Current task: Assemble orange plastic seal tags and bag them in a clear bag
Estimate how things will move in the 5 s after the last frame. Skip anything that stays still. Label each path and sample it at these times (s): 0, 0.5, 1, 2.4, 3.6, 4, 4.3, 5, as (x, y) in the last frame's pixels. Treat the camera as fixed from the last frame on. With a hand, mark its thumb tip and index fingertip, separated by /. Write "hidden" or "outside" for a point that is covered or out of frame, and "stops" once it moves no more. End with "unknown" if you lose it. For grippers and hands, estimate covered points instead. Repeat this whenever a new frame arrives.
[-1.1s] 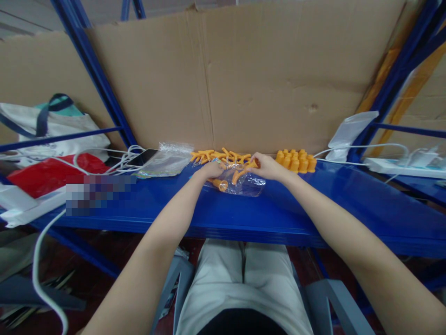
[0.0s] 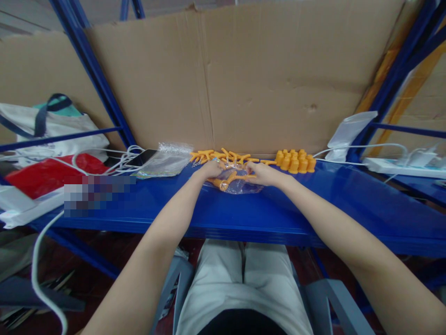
orange plastic seal tag: (240, 178) (242, 179) (243, 179) (241, 178) (235, 170) (233, 170) (232, 170) (226, 172)
left hand: (222, 169)/(222, 170) (215, 169)/(209, 173) (214, 171)/(211, 171) (218, 169)/(213, 175) (220, 169)/(217, 177) (223, 166)/(224, 169) (223, 169)/(225, 168) (217, 175)/(220, 176)
right hand: (246, 179)/(245, 175) (245, 166)/(247, 169) (245, 167)/(242, 177) (249, 184)/(252, 184) (243, 177)/(240, 169) (240, 180)/(239, 169) (240, 182)/(236, 174) (265, 167)/(261, 159)

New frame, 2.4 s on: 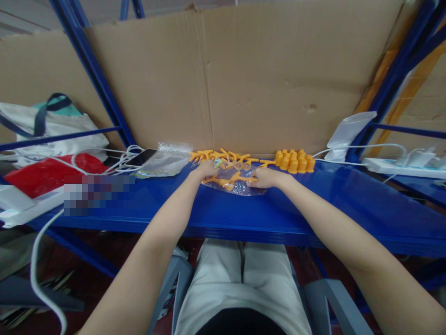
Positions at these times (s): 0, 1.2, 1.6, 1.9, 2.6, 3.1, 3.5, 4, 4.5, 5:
orange plastic seal tag: (240, 178) (234, 170) (232, 170) (231, 170) (226, 172) stops
orange plastic seal tag: (266, 163) (266, 163) (266, 163) (266, 163) (264, 166) (265, 172) (272, 177) (269, 171) (249, 174) (248, 172)
left hand: (218, 169)/(212, 175) (220, 169)/(217, 177) (223, 166)/(223, 169) (222, 169)/(225, 168) (216, 175)/(219, 176) stops
right hand: (248, 184)/(251, 184) (242, 177)/(239, 169) (239, 180)/(238, 169) (239, 182)/(236, 174) (264, 167)/(260, 159) (268, 173)/(258, 170) (273, 180)/(271, 179) (274, 174)/(270, 175) (253, 176)/(252, 179) (246, 174)/(244, 174)

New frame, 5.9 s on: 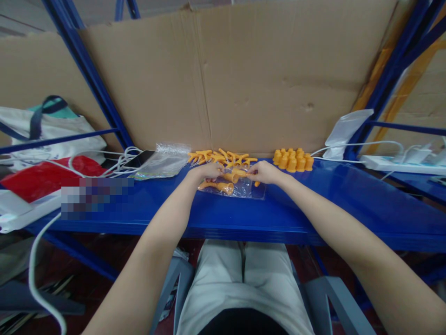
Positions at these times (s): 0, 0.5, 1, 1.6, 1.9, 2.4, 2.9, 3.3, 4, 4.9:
orange plastic seal tag: (246, 175) (239, 171) (236, 172) (236, 171) (235, 171) (236, 175) (236, 171) stops
left hand: (221, 176)/(224, 176) (222, 174)/(226, 167) (218, 172)/(213, 177) (213, 174)/(212, 178) (212, 175)/(212, 179) (217, 177)/(217, 181) (217, 173)/(215, 180) (215, 174)/(214, 178) (221, 174)/(223, 176) (222, 179)/(225, 182)
right hand: (249, 176)/(248, 179) (246, 177)/(234, 171) (250, 176)/(250, 181) (247, 176)/(248, 179) (247, 178)/(247, 179) (245, 179)/(245, 175) (243, 182)/(243, 166) (242, 179)/(245, 181) (239, 180)/(234, 172) (253, 167)/(246, 167)

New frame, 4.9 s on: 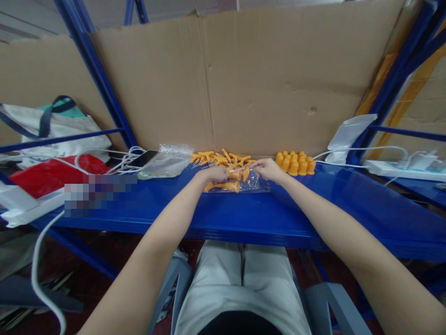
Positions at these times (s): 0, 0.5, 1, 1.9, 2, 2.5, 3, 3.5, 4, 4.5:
clear plastic bag: (237, 181) (239, 180) (232, 183) (238, 174) (239, 174) (246, 175) (244, 173) (242, 174) (237, 176) (237, 177)
orange plastic seal tag: (222, 186) (223, 186) (215, 189) (224, 183) (226, 183) (235, 184) (233, 182) stops
orange plastic seal tag: hidden (251, 161) (246, 161) (273, 176) (277, 176) (284, 175) (284, 170) (276, 171) (260, 172) (257, 174)
orange plastic seal tag: hidden hidden hidden (268, 169) (272, 169) (279, 169) (280, 164) hidden hidden hidden
left hand: (224, 180)/(227, 183) (223, 181)/(225, 184) (217, 183)/(218, 186) (225, 175)/(224, 177) (227, 175)/(227, 175) (236, 176)/(237, 178) (236, 172)/(234, 176) (234, 173)/(232, 177) (221, 168)/(222, 171) (221, 175)/(220, 180)
right hand: (255, 169)/(248, 169) (267, 162)/(261, 157) (246, 168)/(238, 162) (263, 178)/(264, 174) (270, 179)/(271, 175) (278, 175)/(279, 155) (281, 171)/(282, 162) (274, 172)/(272, 172) (263, 174)/(260, 175) (258, 176)/(254, 176)

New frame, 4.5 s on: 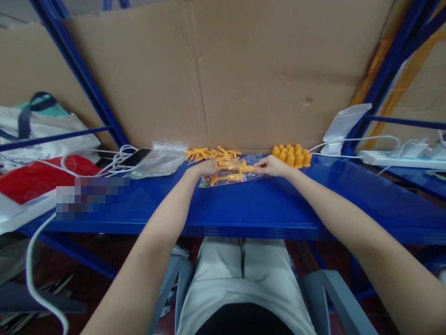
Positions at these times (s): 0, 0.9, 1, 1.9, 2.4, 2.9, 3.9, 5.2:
orange plastic seal tag: (253, 168) (246, 170) (244, 170) (237, 173) (235, 173) (234, 173) (231, 169) (230, 170)
left hand: (217, 171)/(216, 177) (216, 172)/(217, 175) (216, 172)/(217, 175) (219, 168)/(217, 177) (219, 165)/(217, 169) (224, 169)/(219, 177) (221, 161)/(220, 165) (225, 161)/(222, 166)
right hand: (254, 170)/(250, 171) (256, 170)/(245, 164) (255, 169)/(245, 161) (256, 174)/(249, 175) (255, 176)/(248, 178) (255, 176)/(249, 178) (252, 176)/(248, 179) (252, 178)/(241, 174)

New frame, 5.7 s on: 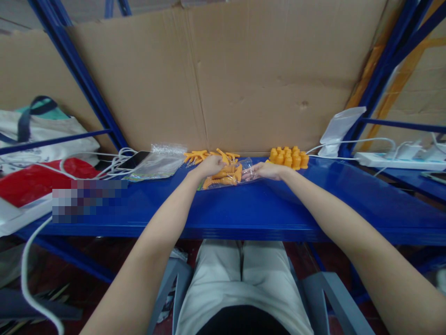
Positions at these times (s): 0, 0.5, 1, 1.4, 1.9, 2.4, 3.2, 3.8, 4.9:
orange plastic seal tag: hidden hidden hidden (277, 167) (272, 160) (252, 170) (249, 171) (252, 170) (252, 169)
left hand: (224, 163)/(221, 168) (224, 164)/(223, 169) (228, 167)/(223, 172) (229, 167)/(223, 173) (228, 167)/(223, 173) (227, 167)/(224, 171) (232, 166)/(226, 169) stops
right hand: (244, 180)/(239, 177) (242, 178)/(238, 178) (256, 169)/(248, 168) (273, 168)/(273, 161) (274, 162)/(270, 161) (258, 172)/(255, 172) (250, 173)/(250, 173) (260, 163)/(256, 154) (262, 161)/(258, 159)

